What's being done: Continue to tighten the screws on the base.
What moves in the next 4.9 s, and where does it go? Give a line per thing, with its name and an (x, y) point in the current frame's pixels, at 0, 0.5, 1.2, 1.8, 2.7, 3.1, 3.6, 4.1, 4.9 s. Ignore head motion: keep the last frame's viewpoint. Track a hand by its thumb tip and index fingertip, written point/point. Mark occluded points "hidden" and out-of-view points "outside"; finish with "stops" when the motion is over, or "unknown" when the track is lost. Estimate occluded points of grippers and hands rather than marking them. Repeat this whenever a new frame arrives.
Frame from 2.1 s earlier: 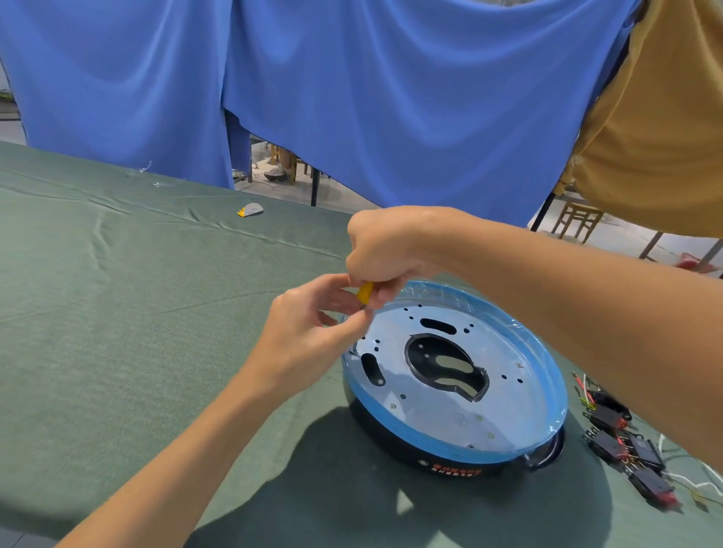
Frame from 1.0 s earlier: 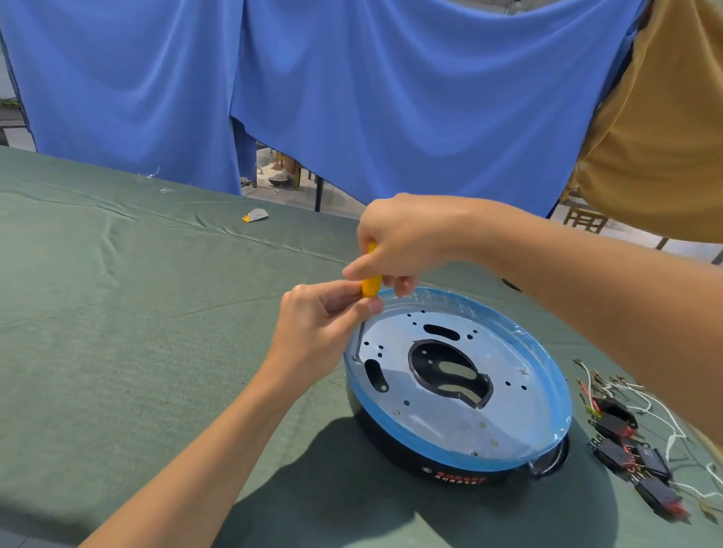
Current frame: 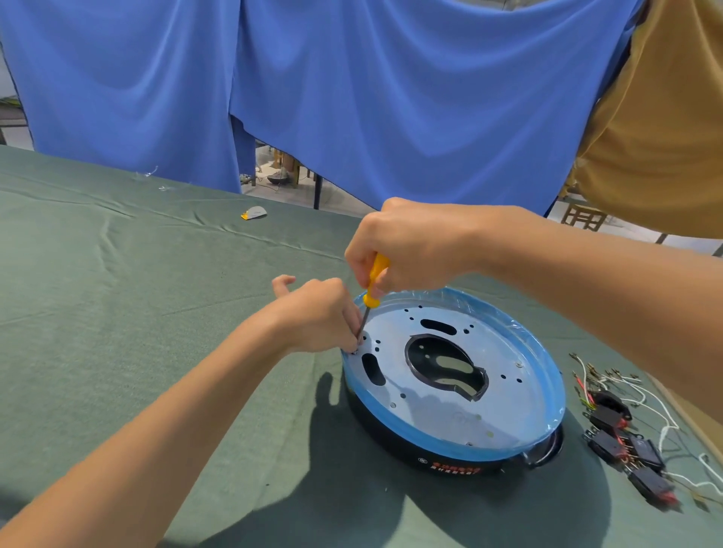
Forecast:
yellow-handled screwdriver: (373, 294) (379, 290) (425, 298) (415, 298) (386, 294) (373, 295) (373, 299) (362, 295) (358, 313)
left hand: (349, 340)/(349, 347) (362, 343)/(341, 343) (360, 347)/(360, 349) (360, 343)/(352, 349) (351, 309)/(379, 307) (353, 308)/(383, 306) (354, 308)/(384, 302) (353, 308)/(383, 309) (354, 309)/(375, 327)
right hand: (371, 289)/(374, 290) (388, 281)/(374, 288) (424, 293)/(416, 298) (406, 285)/(413, 295) (378, 277)/(383, 290) (367, 291)/(364, 292) (356, 280)/(391, 294) (359, 296)/(363, 307) (359, 298)/(361, 297)

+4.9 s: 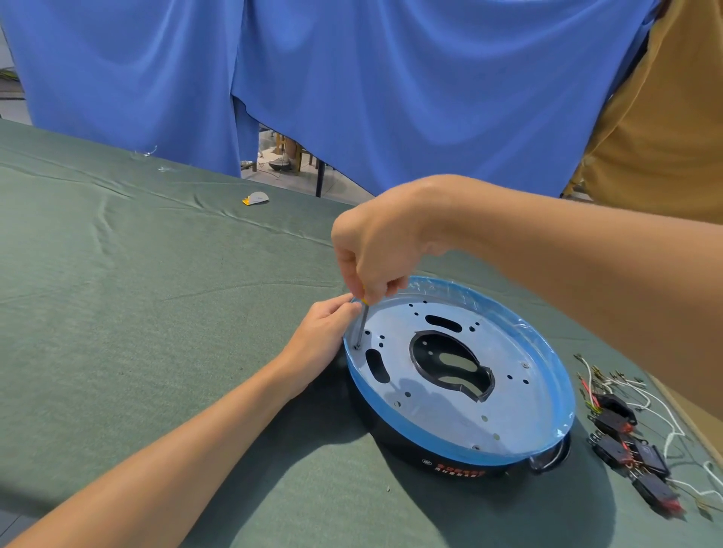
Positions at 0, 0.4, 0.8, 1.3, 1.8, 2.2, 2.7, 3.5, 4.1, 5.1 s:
yellow-handled screwdriver: (365, 307) (372, 293) (371, 301) (381, 289) (378, 284) (373, 286) (370, 287) (377, 294) (373, 288) (377, 285)
left hand: (359, 302)/(381, 322) (359, 305)/(386, 307) (358, 304)/(390, 299) (359, 305)/(388, 299) (360, 302)/(386, 302) (360, 304)/(392, 300) (359, 306)/(389, 300) (360, 340)/(357, 320) (350, 341)/(349, 335) (363, 345)/(351, 330)
right hand: (367, 291)/(369, 290) (340, 274)/(382, 281) (363, 289)/(396, 284) (335, 259)/(393, 282) (347, 294)/(385, 289) (381, 290)/(368, 287) (371, 291)/(360, 290) (373, 287)/(365, 278) (372, 266)/(370, 272) (343, 245)/(394, 256)

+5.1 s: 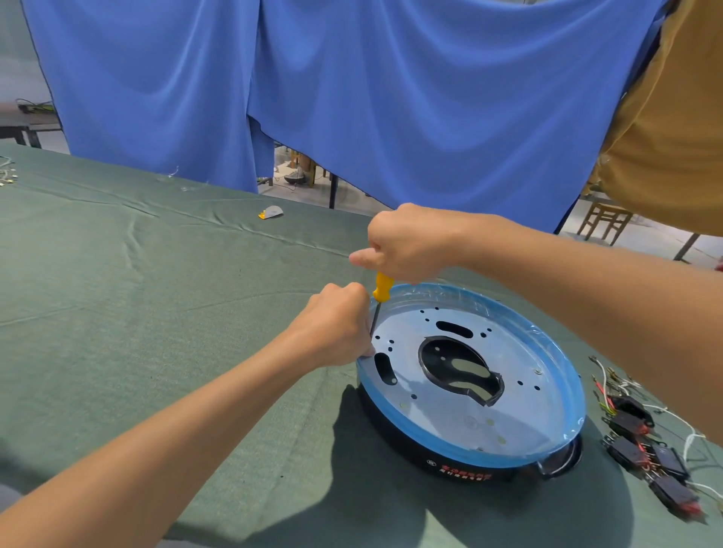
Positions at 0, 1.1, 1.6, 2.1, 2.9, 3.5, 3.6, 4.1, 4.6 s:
yellow-handled screwdriver: (382, 290) (427, 273) (381, 329) (371, 328) (376, 337) (369, 335) (377, 337) (372, 333) (366, 326)
left hand: (372, 349)/(360, 335) (354, 334)/(356, 337) (358, 309)/(365, 339) (354, 314)/(357, 351) (354, 312)/(347, 349) (353, 317)/(347, 352) (355, 315)/(349, 355) (355, 316)/(345, 352) (351, 320)/(344, 354)
right hand: (349, 253)/(396, 263) (413, 234)/(430, 248) (359, 349)/(356, 346) (362, 341)/(378, 347) (368, 343)/(368, 354) (366, 339)/(372, 348) (365, 342)/(365, 348) (365, 343)/(375, 354) (366, 339)/(376, 344)

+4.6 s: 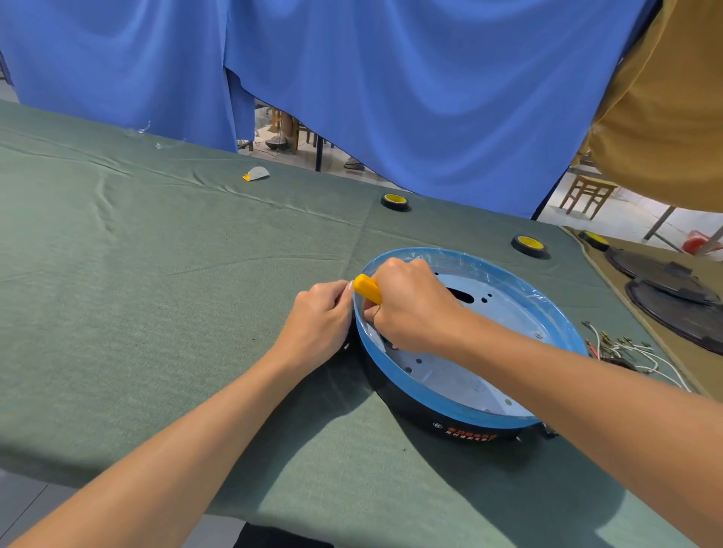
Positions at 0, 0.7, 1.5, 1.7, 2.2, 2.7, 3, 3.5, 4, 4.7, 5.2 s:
yellow-handled screwdriver: (368, 289) (396, 253) (382, 246) (386, 245) (385, 251) (387, 253) (380, 252) (385, 254) (379, 265) (386, 263) (379, 255)
left hand: (351, 284)/(345, 319) (365, 268)/(364, 311) (377, 277)/(379, 267) (383, 282)/(382, 273) (379, 280)/(383, 279) (374, 278)/(382, 284) (373, 279)/(382, 290) (371, 278)/(388, 279) (372, 281)/(383, 290) (384, 291)/(387, 289) (377, 279)/(380, 290)
right hand: (368, 303)/(379, 308) (382, 238)/(408, 251) (356, 214)/(389, 235) (348, 207)/(395, 249) (383, 241)/(379, 237) (377, 235)/(388, 246) (369, 231)/(383, 245) (386, 218)/(393, 226) (359, 263)/(388, 257) (384, 239)/(405, 239) (351, 239)/(391, 244)

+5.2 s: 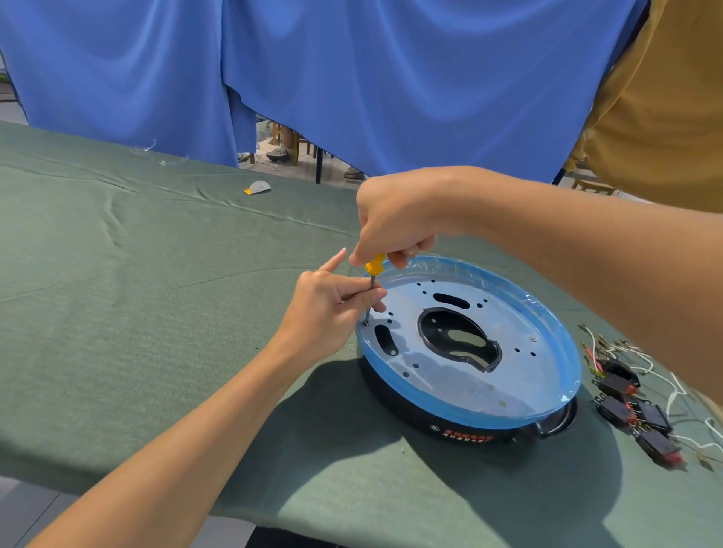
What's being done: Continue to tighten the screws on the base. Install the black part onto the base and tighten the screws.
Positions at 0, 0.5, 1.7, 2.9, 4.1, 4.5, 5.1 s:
yellow-handled screwdriver: (375, 266) (373, 263) (399, 264) (586, 293) (541, 305) (541, 297) (525, 337)
round blue and black appliance base: (468, 348) (468, 348) (468, 348) (442, 341) (407, 294) (402, 280) (399, 286)
left hand: (374, 289)/(377, 299) (373, 292)/(377, 305) (372, 308)/(367, 303) (524, 340)/(465, 342) (473, 335)/(458, 311) (395, 308)/(414, 299) (438, 314)/(440, 312)
right hand: (348, 252)/(385, 256) (351, 255)/(379, 258) (382, 252)/(400, 256) (582, 252)/(581, 265) (542, 317)/(548, 316) (527, 302)/(525, 306) (494, 329)/(494, 322)

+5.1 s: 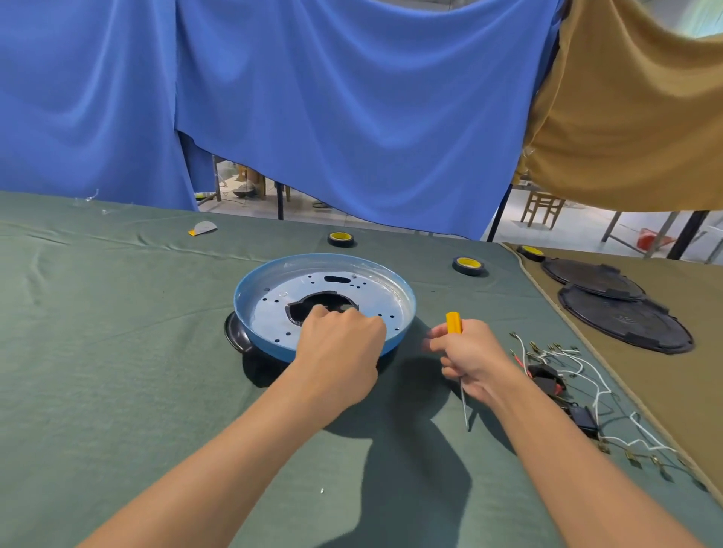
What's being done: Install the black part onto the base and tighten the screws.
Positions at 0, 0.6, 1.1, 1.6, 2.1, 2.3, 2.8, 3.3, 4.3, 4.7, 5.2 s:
yellow-handled screwdriver: (458, 353) (443, 365) (450, 323) (440, 272) (327, 224) (314, 220) (297, 225) (323, 225) (335, 259) (336, 276) (341, 268)
round blue and black appliance base: (323, 316) (322, 318) (354, 256) (345, 307) (336, 321) (331, 323) (327, 327) (323, 324) (344, 338) (345, 345) (350, 347)
left hand: (363, 340)/(361, 339) (382, 355)/(389, 319) (399, 213)/(373, 226) (296, 234)/(318, 252) (266, 263)/(309, 276) (270, 268)/(305, 278) (269, 269)/(295, 281) (267, 267)/(294, 278) (285, 291)/(302, 294) (283, 292)/(296, 311) (290, 277)/(291, 306)
right hand: (429, 347)/(427, 340) (413, 344)/(418, 347) (421, 291)/(424, 295) (393, 258)/(392, 257) (301, 238)/(312, 252) (294, 230)/(306, 239) (287, 239)/(294, 244) (285, 241)/(292, 243) (298, 264)/(304, 262) (294, 273)/(299, 269) (310, 268)/(314, 274)

